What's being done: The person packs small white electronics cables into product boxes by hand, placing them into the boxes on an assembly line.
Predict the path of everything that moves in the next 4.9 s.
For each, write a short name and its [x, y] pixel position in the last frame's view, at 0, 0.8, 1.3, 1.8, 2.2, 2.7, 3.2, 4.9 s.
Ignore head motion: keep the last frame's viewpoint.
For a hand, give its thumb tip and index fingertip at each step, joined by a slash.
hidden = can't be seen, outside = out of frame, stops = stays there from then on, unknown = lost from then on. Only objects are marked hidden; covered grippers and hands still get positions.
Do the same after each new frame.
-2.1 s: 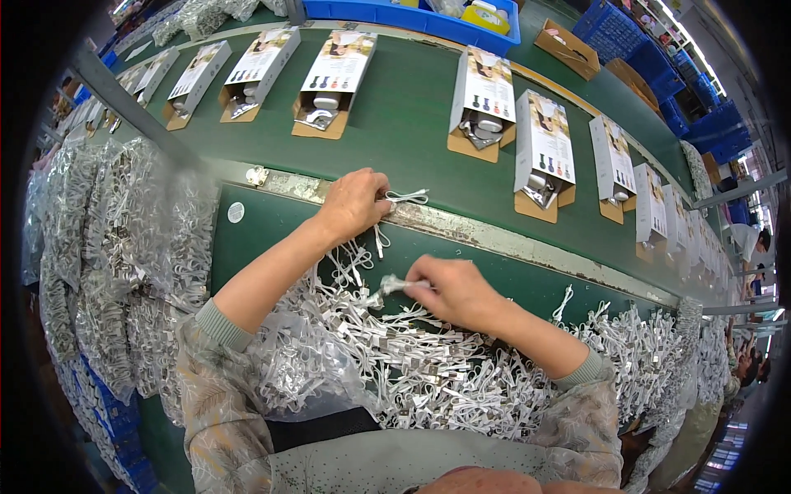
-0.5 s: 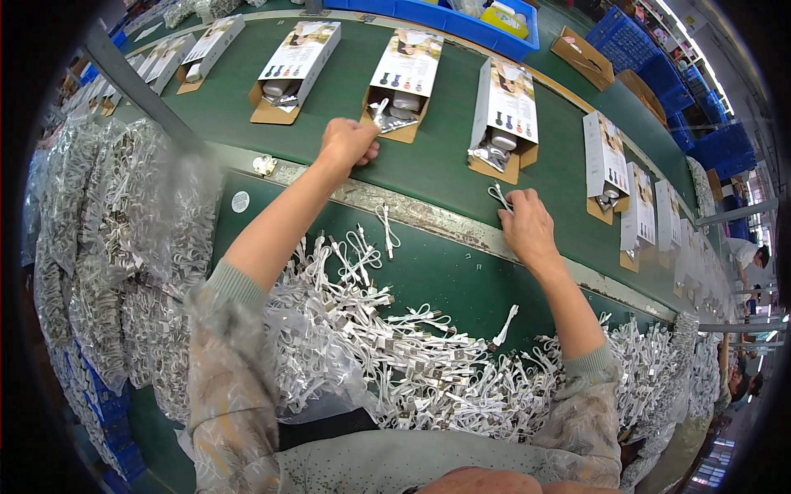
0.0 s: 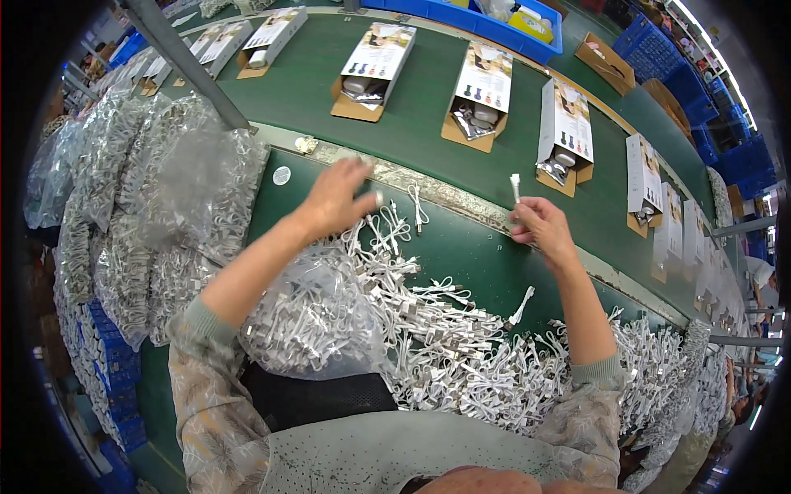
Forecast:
white coiled cable: [515, 191] [397, 111] hidden hidden hidden hidden hidden hidden
white coiled cable: [418, 207] [418, 207] [402, 192] [504, 241] [423, 172] [412, 102] hidden hidden
white coiled cable: hidden hidden hidden hidden hidden hidden [285, 298] [663, 225]
left hand: [375, 201]/[369, 167] [286, 184]/[278, 156] [281, 177]/[273, 152] [279, 161]/[271, 138] [268, 169]/[260, 148] [266, 181]/[258, 160] [196, 204]/[183, 178] [434, 395]/[426, 359]
right hand: [514, 207]/[512, 204] [398, 113]/[394, 118] [373, 217]/[385, 215] [488, 265]/[496, 270] [397, 196]/[404, 202] [362, 95]/[363, 102] [305, 323]/[307, 299] [668, 246]/[674, 236]

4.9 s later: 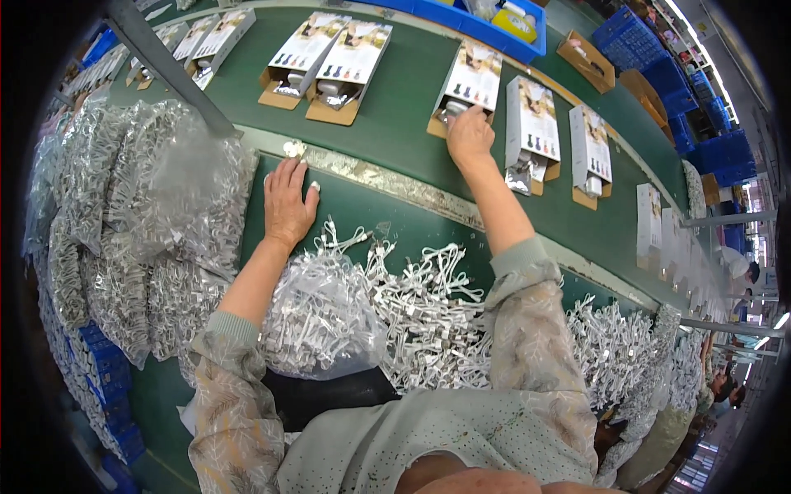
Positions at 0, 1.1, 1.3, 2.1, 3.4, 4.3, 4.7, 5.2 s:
white coiled cable: hidden [451, 163] [471, 135] hidden hidden hidden hidden hidden
white coiled cable: hidden hidden hidden [476, 226] [430, 107] hidden hidden hidden
white coiled cable: hidden hidden hidden hidden hidden [363, 180] [363, 180] [356, 127]
left hand: [313, 190]/[305, 164] [317, 188]/[309, 165] [332, 183]/[325, 161] [352, 180]/[347, 155] [311, 165]/[304, 142] [275, 158]/[269, 137] [264, 155]/[259, 134] [250, 152]/[245, 133]
right hand: [464, 122]/[471, 117] [452, 178]/[458, 178] [469, 139]/[476, 143] [525, 174]/[523, 178] [429, 118]/[439, 116] [418, 137]/[421, 139] [418, 109]/[426, 100] [356, 141]/[364, 146]

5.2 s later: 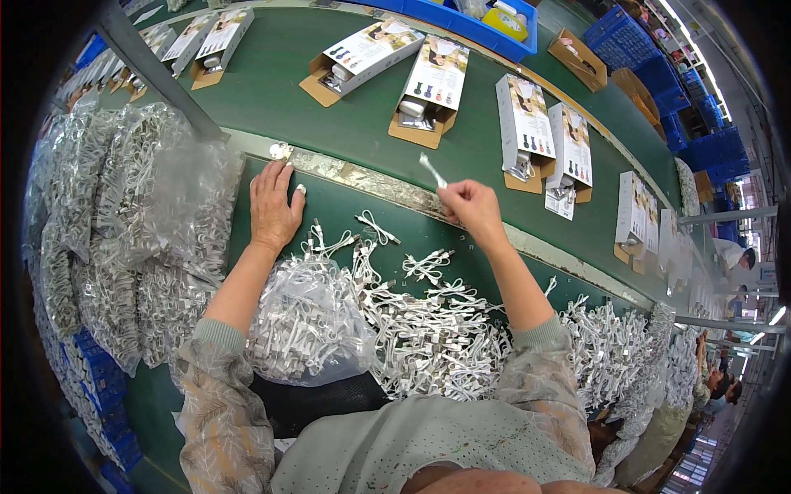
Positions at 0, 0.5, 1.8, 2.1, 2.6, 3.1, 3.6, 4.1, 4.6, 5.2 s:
white coiled cable: [377, 227] [377, 227] [333, 213] [351, 191] [342, 96] [347, 110] hidden hidden hidden hidden
white coiled cable: [426, 266] [426, 266] [426, 266] [426, 266] [426, 266] [426, 266] [426, 266] [521, 205] hidden hidden
white coiled cable: hidden hidden hidden hidden hidden hidden hidden [538, 310] [561, 303] [567, 221]
left hand: [297, 192]/[289, 167] [277, 183]/[269, 158] [228, 171]/[221, 148] [230, 175]/[223, 152] [243, 190]/[236, 164] [232, 207]/[224, 185] [265, 225]/[258, 208] unknown
right hand: [441, 193]/[446, 198] [384, 191]/[395, 192] [334, 216]/[342, 218] [333, 187]/[337, 195] [334, 102]/[333, 107] [339, 125]/[337, 132] [337, 250]/[337, 242] [568, 249]/[566, 253] [575, 307]/[577, 302] [575, 222]/[580, 217]

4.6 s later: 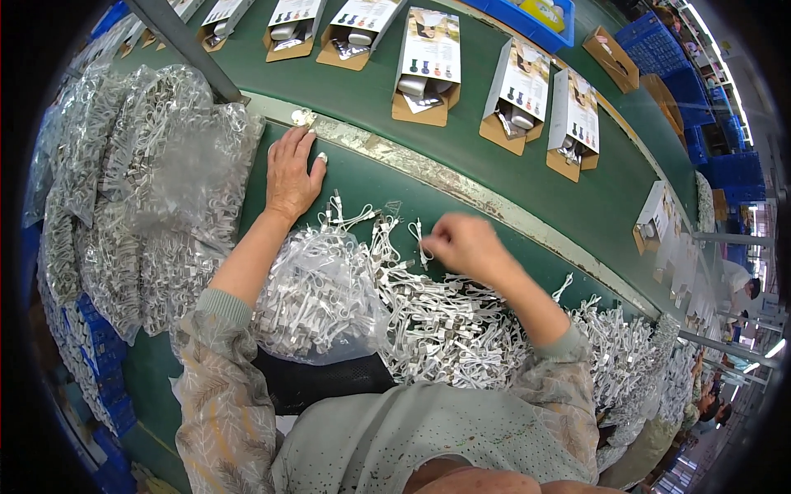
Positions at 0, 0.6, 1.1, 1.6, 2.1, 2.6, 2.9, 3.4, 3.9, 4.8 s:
white coiled cable: [420, 242] [416, 113] hidden hidden hidden hidden hidden hidden hidden hidden
white coiled cable: hidden hidden [330, 189] [360, 56] hidden hidden hidden hidden hidden hidden
white coiled cable: hidden hidden hidden [301, 178] [276, 163] [340, 61] hidden hidden hidden hidden
white coiled cable: hidden hidden hidden [321, 207] [321, 207] [321, 207] [321, 207] [303, 113] [338, 78] hidden
white coiled cable: hidden hidden hidden hidden hidden hidden hidden [231, 175] [231, 175] [257, 60]
left hand: [319, 160]/[312, 133] [270, 153]/[265, 127] [242, 144]/[237, 121] [214, 137]/[209, 117] [198, 127]/[194, 107] [179, 129]/[176, 111] [178, 126]/[175, 110] [179, 131]/[177, 114] [181, 130]/[178, 113] [171, 130]/[168, 113]
right hand: [426, 244]/[441, 241] [417, 107]/[429, 101] [348, 191]/[355, 188] [363, 59]/[373, 66] [270, 164]/[276, 157] [324, 58]/[335, 55] [222, 157]/[229, 150] [253, 108]/[257, 115] [296, 75]/[299, 79] [257, 64]/[265, 67]

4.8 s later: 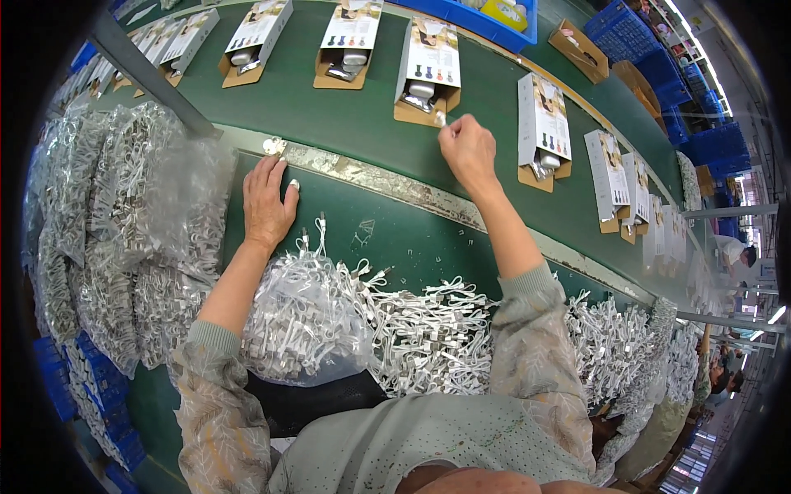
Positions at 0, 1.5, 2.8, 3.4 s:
left hand: [290, 187]/[282, 161] [300, 171]/[293, 143] [267, 161]/[260, 137] [244, 187]/[237, 164]
right hand: [449, 129]/[456, 133] [491, 98]/[487, 103] [383, 251]/[365, 224] [380, 203]/[384, 199]

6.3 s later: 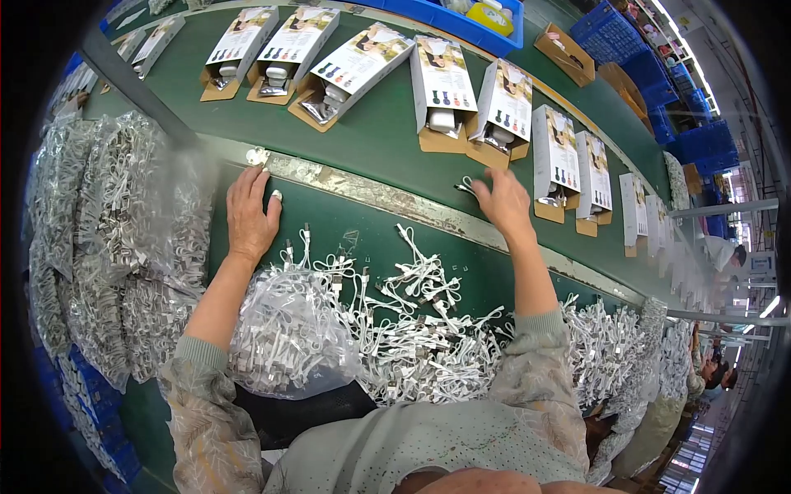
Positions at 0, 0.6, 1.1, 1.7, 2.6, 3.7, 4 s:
white coiled cable: [467, 186] [534, 157] hidden hidden hidden hidden hidden
white coiled cable: hidden hidden [564, 427] [692, 302] hidden hidden hidden
white coiled cable: [408, 241] [408, 241] [408, 241] [679, 363] hidden hidden hidden
white coiled cable: hidden hidden hidden hidden [635, 337] [607, 308] [598, 333]
left hand: [271, 199]/[264, 174] [322, 202]/[318, 176] [450, 393]/[451, 377] [675, 372]/[673, 370] [627, 334]/[629, 321] [601, 311]/[598, 307] [596, 340]/[594, 334]
right hand: [479, 183]/[489, 178] [531, 158]/[536, 160] [578, 429]/[577, 418] [690, 308]/[686, 308] [641, 338]/[638, 332] [614, 309]/[616, 299] [603, 326]/[603, 318]

